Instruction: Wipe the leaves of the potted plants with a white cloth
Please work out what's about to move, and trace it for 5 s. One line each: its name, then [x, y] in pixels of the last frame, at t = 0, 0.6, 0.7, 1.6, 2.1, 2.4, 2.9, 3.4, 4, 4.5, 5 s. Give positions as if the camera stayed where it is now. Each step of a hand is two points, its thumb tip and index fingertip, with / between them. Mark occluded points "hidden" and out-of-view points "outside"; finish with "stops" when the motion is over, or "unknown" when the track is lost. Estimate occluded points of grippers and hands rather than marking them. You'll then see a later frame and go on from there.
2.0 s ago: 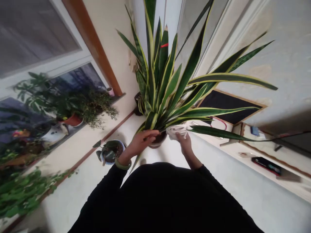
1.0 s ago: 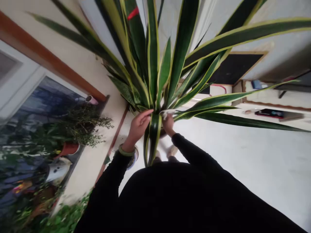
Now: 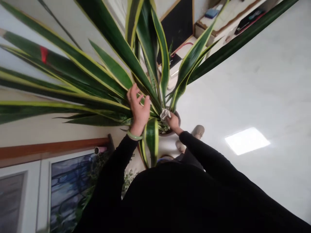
white cloth: [165, 115] [165, 79] [166, 79] [165, 116] [160, 108] [164, 113] [159, 118] [156, 119] [149, 123] [161, 122] [142, 113]
left hand: [148, 93]/[139, 82] [161, 85]/[161, 78] [161, 84]/[161, 78] [160, 89]/[156, 84] [149, 92]/[142, 88] [150, 91]/[142, 86] [151, 125]/[152, 128] [155, 146]/[153, 133] [151, 147]/[136, 127] [146, 146]/[141, 128] [143, 131]/[135, 111]
right hand: [167, 117]/[166, 114] [166, 82]/[164, 73] [167, 79]/[165, 71] [166, 118]/[164, 117] [160, 110]/[158, 105] [161, 115]/[163, 114] [161, 119]/[157, 118] [158, 119]/[155, 119] [151, 129]/[146, 131] [159, 114]/[158, 120] [140, 115]/[136, 113]

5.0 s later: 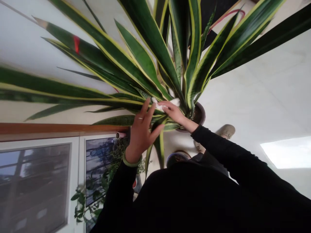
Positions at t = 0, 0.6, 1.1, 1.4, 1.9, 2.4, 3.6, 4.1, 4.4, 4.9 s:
white cloth: [163, 105] [153, 101] [132, 97] [103, 81] [79, 76] [157, 103] hidden outside outside outside
left hand: [163, 125]/[157, 102] [156, 123]/[152, 106] [156, 120]/[152, 105] [156, 119]/[152, 104] [155, 118]/[152, 104] [155, 118]/[153, 103] outside/[299, 63] outside/[290, 7] [267, 6]/[254, 24] outside
right hand: [160, 107]/[156, 105] [153, 107]/[147, 102] [147, 99]/[142, 96] [136, 78]/[127, 68] [114, 71]/[102, 67] [192, 79]/[195, 78] outside/[302, 48] outside outside outside

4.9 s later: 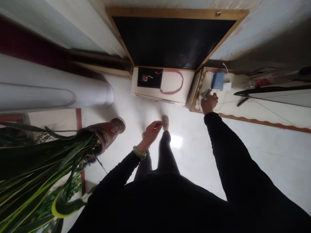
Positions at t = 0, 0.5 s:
white cloth: [206, 97] [202, 92]
left hand: [161, 125]/[162, 123] [166, 100]/[167, 97]
right hand: [202, 100]/[212, 93] [174, 99]/[173, 99]

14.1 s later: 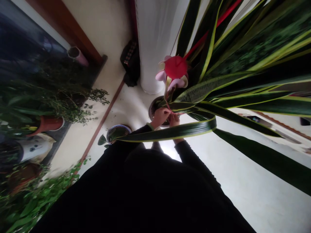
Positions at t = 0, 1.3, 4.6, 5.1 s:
red string: [168, 106] [167, 105] hidden [161, 99]

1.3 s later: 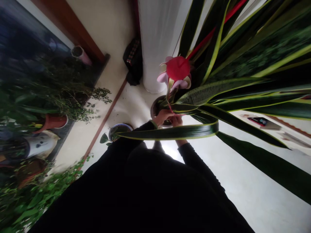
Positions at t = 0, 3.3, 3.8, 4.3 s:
red string: [170, 106] hidden [164, 99] [164, 99]

